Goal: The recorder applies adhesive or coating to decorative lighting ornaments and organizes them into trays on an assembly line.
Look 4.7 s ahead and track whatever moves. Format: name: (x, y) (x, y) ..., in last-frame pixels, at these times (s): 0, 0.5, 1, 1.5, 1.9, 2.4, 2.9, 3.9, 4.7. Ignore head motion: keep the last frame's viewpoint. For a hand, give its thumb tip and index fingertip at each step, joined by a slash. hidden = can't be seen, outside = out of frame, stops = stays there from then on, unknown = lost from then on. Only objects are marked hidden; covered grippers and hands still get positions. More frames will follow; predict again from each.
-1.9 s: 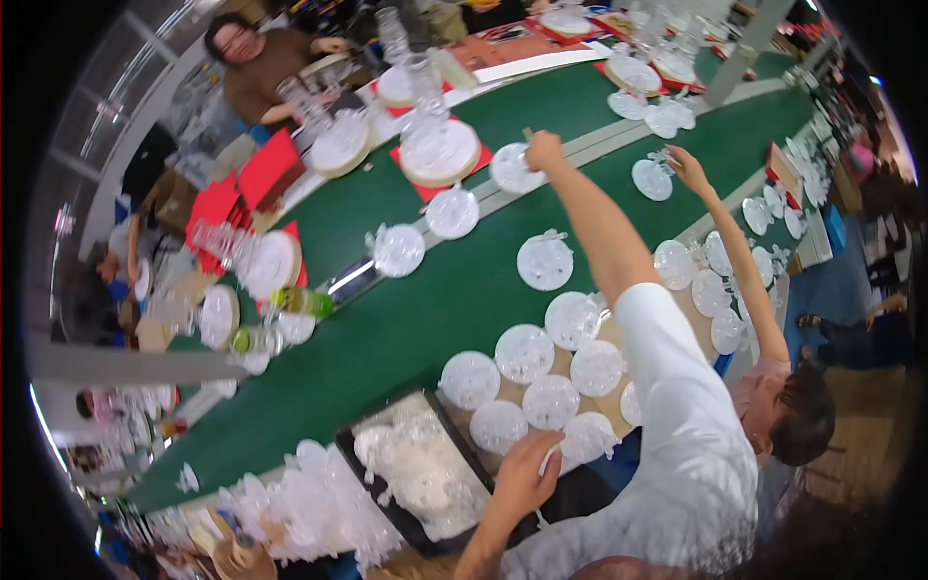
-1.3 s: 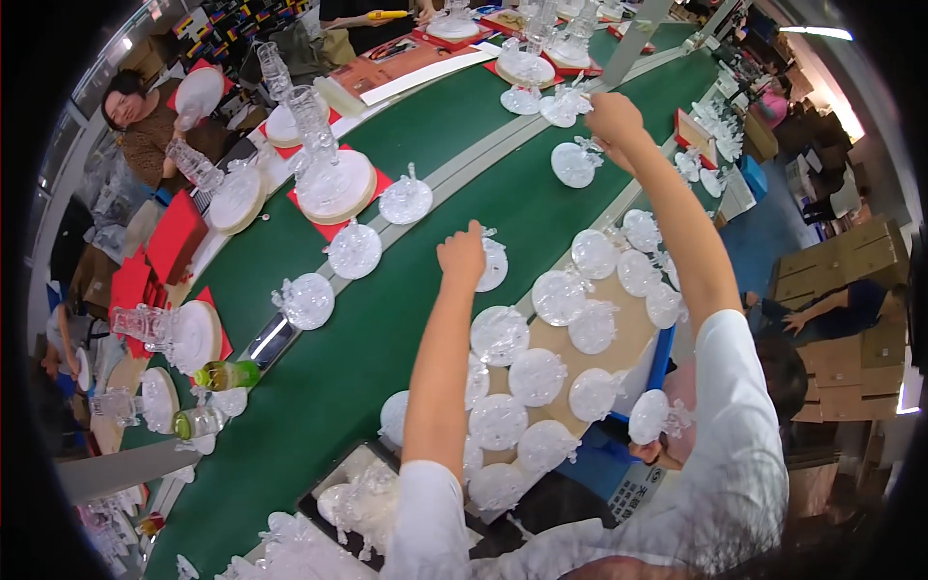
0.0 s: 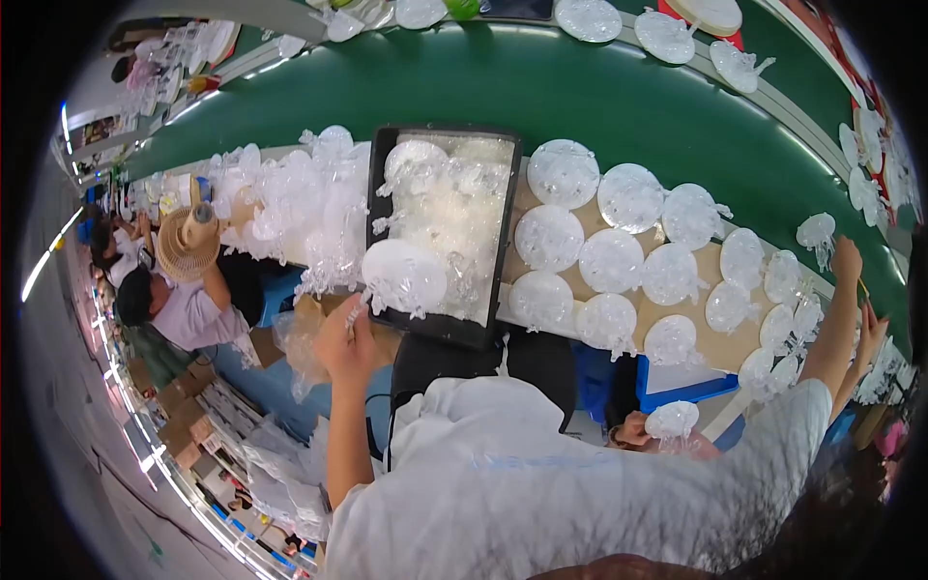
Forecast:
thin yellow brush: (866, 293) (814, 275) (695, 246) (474, 223) (465, 230) (474, 249) (468, 246) (446, 268) (446, 258)
clear ornament on round white base: (405, 277) (423, 279) stops
clear ornament on round white base: (816, 232) (808, 166) (464, 208) (453, 206) hidden hidden hidden hidden hidden
clear ornament on round white base: (415, 165) (415, 165) (406, 172) (404, 157) (411, 180) (434, 189) (408, 195) (408, 199) (403, 202)
left hand: (362, 307)/(354, 297) (392, 309)/(389, 299) (406, 214)/(397, 193) (403, 185)/(402, 181) (424, 219)/(425, 200) (380, 135)/(421, 126) (357, 136)/(404, 116) (394, 154)/(427, 141) (375, 148)/(407, 128)
right hand: (841, 248)/(841, 245) (819, 206)/(830, 197) (492, 245)/(508, 233) (464, 219)/(482, 216) (444, 183)/(438, 199) (473, 182)/(465, 191) (434, 199)/(441, 213) (447, 202)/(449, 214) (432, 204)/(442, 219)

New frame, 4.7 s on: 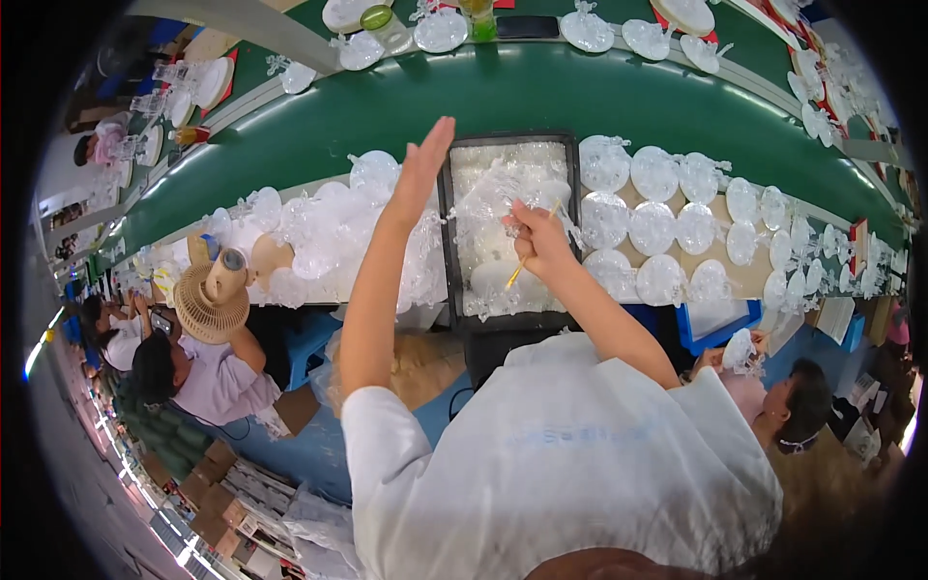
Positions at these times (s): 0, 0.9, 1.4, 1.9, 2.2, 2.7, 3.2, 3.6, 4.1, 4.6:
thin yellow brush: (531, 249) hidden hidden hidden hidden hidden (583, 247) (578, 256) (572, 268) (565, 229)
clear ornament on round white base: hidden hidden hidden hidden hidden (542, 222) (544, 207) (537, 221) (539, 225) (558, 192)
clear ornament on round white base: (496, 200) (633, 145) (761, 104) (738, 72) stops
clear ornament on round white base: hidden hidden hidden hidden hidden hidden (504, 191) (517, 175) (501, 168) (481, 169)
left hand: (456, 155)/(471, 138) (438, 193)/(444, 160) (486, 255)/(487, 239) (490, 260)/(493, 242) (482, 257)/(481, 236) (481, 241)/(477, 218) (491, 186)/(483, 165) (514, 174)/(507, 168) (482, 196)/(487, 180) (469, 198)/(462, 187)
right hand: (509, 204)/(519, 216) (656, 176)/(650, 181) (767, 102)/(774, 108) (747, 76)/(751, 70) (717, 61)/(708, 42) (711, 66)/(703, 47) (559, 248)/(570, 237) (564, 259)/(566, 241) (563, 259)/(566, 236) (573, 229)/(578, 214)

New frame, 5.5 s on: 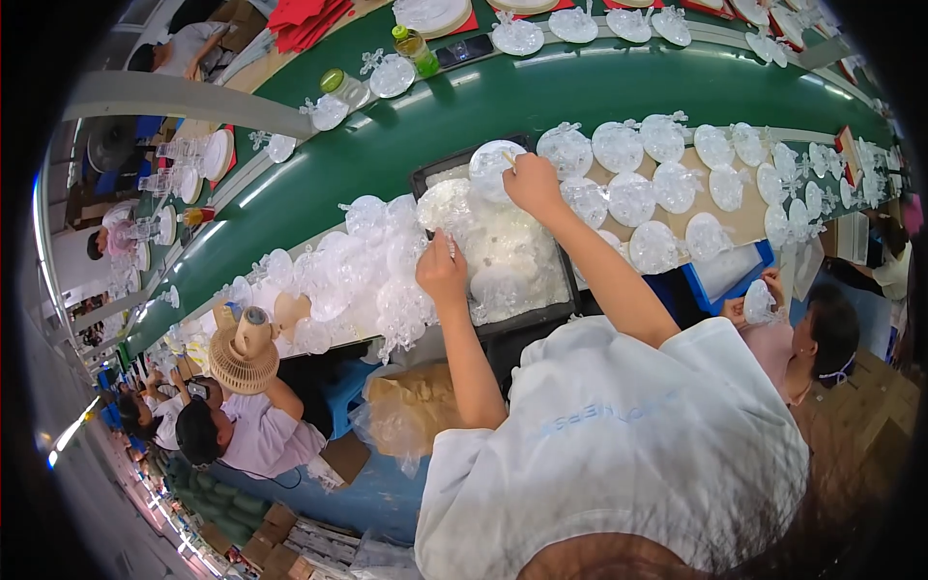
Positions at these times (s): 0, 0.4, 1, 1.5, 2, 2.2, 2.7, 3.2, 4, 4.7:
thin yellow brush: (513, 162) (543, 205) (540, 230) (533, 247) (539, 237) (542, 233) (534, 230) hidden hidden hidden
clear ornament on round white base: (450, 209) (457, 211) (478, 217) (485, 219) (486, 216) (491, 214) (492, 211) (482, 226) (689, 186) (730, 163)
left hand: (447, 237)/(437, 228) (462, 241)/(459, 224) (511, 236)/(512, 216) (471, 192)/(478, 171) (462, 187)/(470, 165) (470, 192)/(475, 166) (431, 204)/(445, 177) (418, 210)/(418, 175) (584, 22)/(567, 4) (626, 23)/(615, 1)
right hand: (508, 172)/(518, 175) (521, 205)/(533, 207) (517, 205)/(517, 208) (523, 203)/(517, 203) (515, 201)/(516, 210) (515, 199)/(517, 208) (510, 198)/(510, 208) (504, 206)/(506, 218) (690, 228)/(681, 218) (707, 217)/(699, 206)

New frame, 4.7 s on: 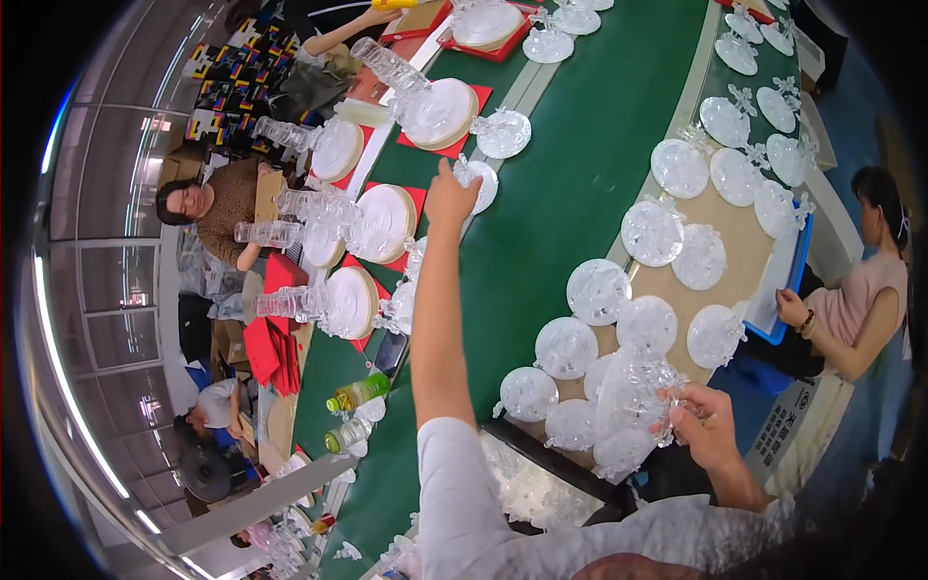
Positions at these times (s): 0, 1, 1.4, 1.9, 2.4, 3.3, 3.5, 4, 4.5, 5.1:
thin yellow brush: hidden hidden hidden hidden hidden (569, 472) (570, 484) (573, 479) (583, 488) (570, 478)
clear ornament on round white base: (476, 186) (457, 205) stops
clear ornament on round white base: (488, 447) (488, 447) (488, 447) (488, 447) (488, 447) (488, 447) (488, 447) (482, 443) (507, 429) hidden
clear ornament on round white base: (503, 133) (498, 150) (487, 163) stops
clear ornament on round white base: (635, 406) (712, 390) (723, 351) (535, 107) (517, 89) (484, 179) stops
clear ornament on round white base: hidden hidden hidden hidden (519, 494) (514, 479) (513, 478) (541, 471) (533, 476) (521, 467)
left hand: (463, 185)/(434, 171) (459, 149)/(459, 149) (441, 166)/(442, 164) (527, 435)/(536, 419) (528, 539)/(521, 532) (522, 500)/(520, 500) (528, 497)/(525, 498) (509, 459)/(495, 449) (504, 428)/(500, 427) (478, 496)/(481, 473)
right hand: (669, 412)/(657, 399) (733, 418)/(728, 402) (744, 380)/(742, 359) (526, 100)/(525, 92) (498, 79)/(494, 66) (511, 484)/(538, 478) (519, 481)/(538, 484) (534, 472)/(539, 475) (538, 476)/(545, 475) (525, 461)/(537, 468)

